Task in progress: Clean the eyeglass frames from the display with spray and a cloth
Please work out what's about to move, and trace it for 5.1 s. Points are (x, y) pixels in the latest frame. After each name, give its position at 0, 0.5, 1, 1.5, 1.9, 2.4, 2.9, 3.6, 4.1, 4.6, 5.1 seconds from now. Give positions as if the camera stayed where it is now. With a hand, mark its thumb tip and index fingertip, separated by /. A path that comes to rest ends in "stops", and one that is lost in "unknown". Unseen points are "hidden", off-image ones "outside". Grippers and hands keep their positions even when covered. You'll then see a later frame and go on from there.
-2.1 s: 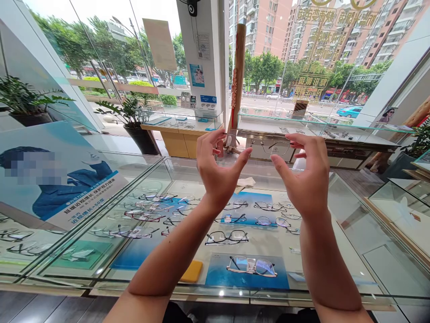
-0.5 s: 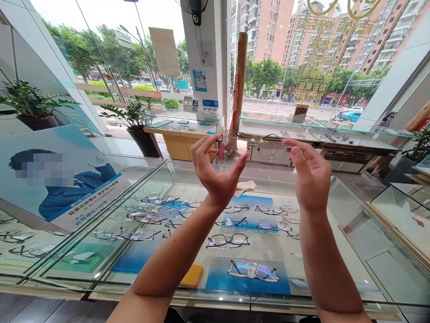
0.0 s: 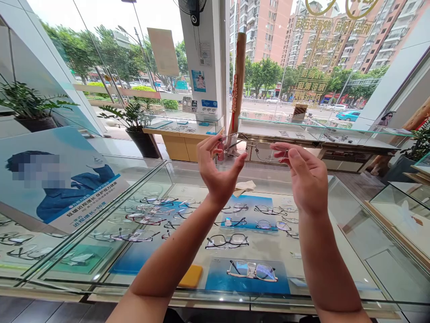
thin dark-rimmed eyeglasses: (250, 149) (256, 159) (252, 161) (257, 163) (258, 152) (262, 159) (286, 205) (289, 237) (289, 236) (285, 231) (282, 229)
left hand: (246, 155)/(222, 136) (258, 166)/(239, 140) (259, 169)/(244, 142) (258, 170)/(250, 140) (256, 160)/(252, 161) (265, 162)/(262, 167) (277, 205)/(274, 209) (278, 234)/(275, 238) (277, 238)/(274, 243) (272, 232)/(270, 236) (275, 224)/(273, 224)
right hand: (289, 150)/(274, 146) (276, 160)/(273, 156) (268, 167)/(265, 169) (264, 167)/(263, 168) (269, 160)/(266, 162) (265, 166)/(259, 164) (314, 180)/(317, 178) (305, 188)/(307, 188) stops

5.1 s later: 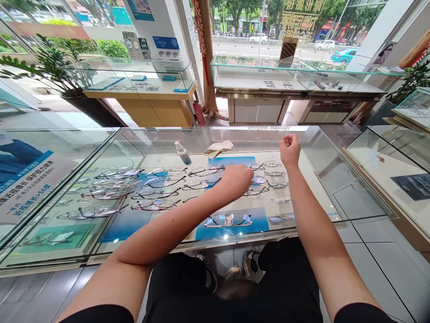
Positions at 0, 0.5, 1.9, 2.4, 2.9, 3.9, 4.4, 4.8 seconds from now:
thin dark-rimmed eyeglasses: (257, 184) (258, 173) (220, 155) (222, 156) (223, 156) (218, 150) stops
left hand: (250, 181)/(248, 181) (250, 174)/(249, 177) (221, 157)/(219, 159) (222, 159)/(221, 160) (221, 159)/(221, 161) (217, 155)/(216, 157) (216, 154)/(215, 156) (220, 158)/(218, 159)
right hand: (282, 142)/(284, 140) (280, 142)/(282, 140) (223, 159)/(230, 157) (226, 156)/(234, 155) (228, 156)/(237, 156) (242, 145)/(245, 150) (220, 158)/(233, 157) (219, 158)/(235, 157)

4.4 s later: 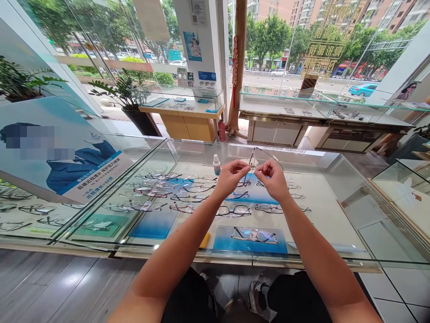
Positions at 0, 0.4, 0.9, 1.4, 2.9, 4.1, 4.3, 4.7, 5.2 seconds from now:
right hand: (254, 172)/(265, 172) (254, 172)/(267, 172) (253, 175)/(265, 175) (257, 175)/(267, 174) (260, 170)/(264, 173) (251, 174)/(250, 168) (248, 176)/(246, 170) (250, 174)/(247, 173) (257, 171)/(253, 169)

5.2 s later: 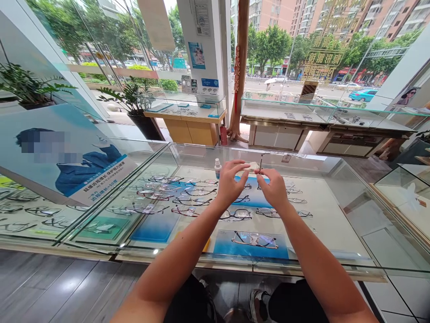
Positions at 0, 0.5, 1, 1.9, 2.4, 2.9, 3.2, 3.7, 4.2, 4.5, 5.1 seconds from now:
thin dark-rimmed eyeglasses: (260, 168) (262, 170) (262, 170) (252, 175) (251, 175) (264, 164) (264, 166) (269, 162) (269, 162) (269, 162) (272, 160)
small spray bottle: (218, 168) (219, 167) (223, 160) (236, 177) (237, 177) (241, 181) (239, 171) (219, 161) (219, 166) stops
left hand: (246, 171)/(249, 167) (223, 171)/(219, 160) (229, 156)/(225, 150) (238, 161)/(241, 180) (240, 162)/(243, 181) (251, 172)/(246, 188) (242, 164)/(244, 175) (224, 166)/(221, 163) (222, 170)/(219, 167) (222, 170)/(217, 164) (248, 179)/(247, 180)
right hand: (258, 175)/(254, 173) (261, 172)/(257, 175) (262, 169)/(258, 174) (253, 176)/(249, 184) (251, 178)/(247, 185) (263, 168)/(257, 174) (264, 167)/(259, 172) (269, 164)/(265, 169) (270, 164)/(265, 169) (270, 163)/(265, 169) (273, 162)/(268, 167)

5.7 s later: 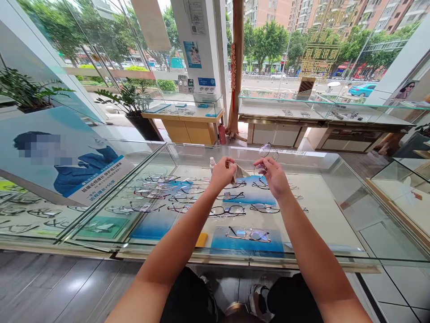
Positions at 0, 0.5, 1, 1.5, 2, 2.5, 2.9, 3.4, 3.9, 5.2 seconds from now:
thin dark-rimmed eyeglasses: (263, 157) (254, 164) (247, 167) (246, 169) (243, 171) (243, 171) (239, 174) (240, 170) (243, 169) (239, 171)
beige cleaning cloth: (236, 172) (238, 167) (239, 166) (245, 165) (248, 163) (251, 167) (247, 171) (246, 168) (249, 165) (244, 167)
left hand: (235, 165)/(234, 164) (236, 159)/(232, 154) (237, 158)/(234, 156) (244, 165)/(238, 161) (244, 163)/(245, 171) (245, 167)/(246, 169) (240, 159)/(243, 170) (245, 166)/(244, 164) (246, 169)/(247, 162) (244, 166)/(244, 163)
right hand: (263, 159)/(259, 164) (254, 166)/(250, 172) (248, 171)/(245, 179) (245, 174)/(243, 182) (246, 174)/(244, 182) (246, 174)/(244, 183) (241, 179)/(239, 187) (243, 176)/(241, 179) (248, 173)/(246, 176) (243, 177)/(242, 176)

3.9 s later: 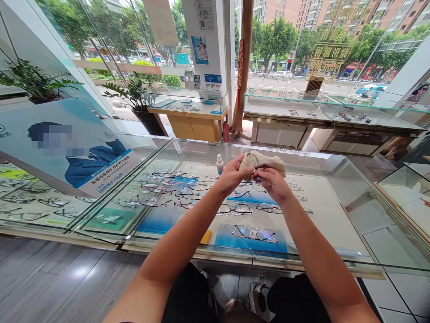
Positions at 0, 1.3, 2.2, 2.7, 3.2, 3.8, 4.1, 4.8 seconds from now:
thin dark-rimmed eyeglasses: (252, 167) (248, 169) (246, 170) (247, 169) (247, 168) (260, 170) (267, 167) (258, 173)
beige cleaning cloth: (262, 163) (256, 166) (255, 166) (256, 165) (253, 165) (251, 166) (255, 175) (259, 182)
left hand: (256, 167)/(256, 160) (254, 165)/(252, 162) (246, 156)/(248, 164) (250, 159)/(250, 162) (253, 162)/(250, 162) (240, 151)/(250, 157) (250, 159)/(257, 168) (259, 166)/(263, 172)
right hand: (256, 172)/(254, 175) (251, 176)/(250, 175) (248, 176)/(246, 176) (249, 176)/(247, 174) (250, 175)/(249, 175) (263, 166)/(260, 168) (271, 161)/(268, 162) (262, 166)/(258, 166)

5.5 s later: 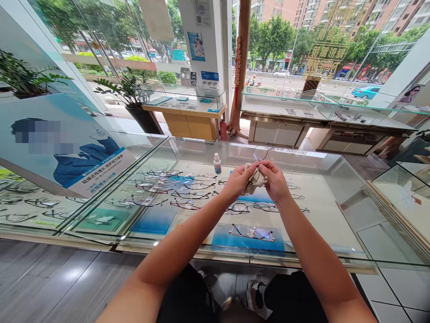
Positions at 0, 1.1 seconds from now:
left hand: (258, 165)/(261, 170) (263, 176)/(265, 168)

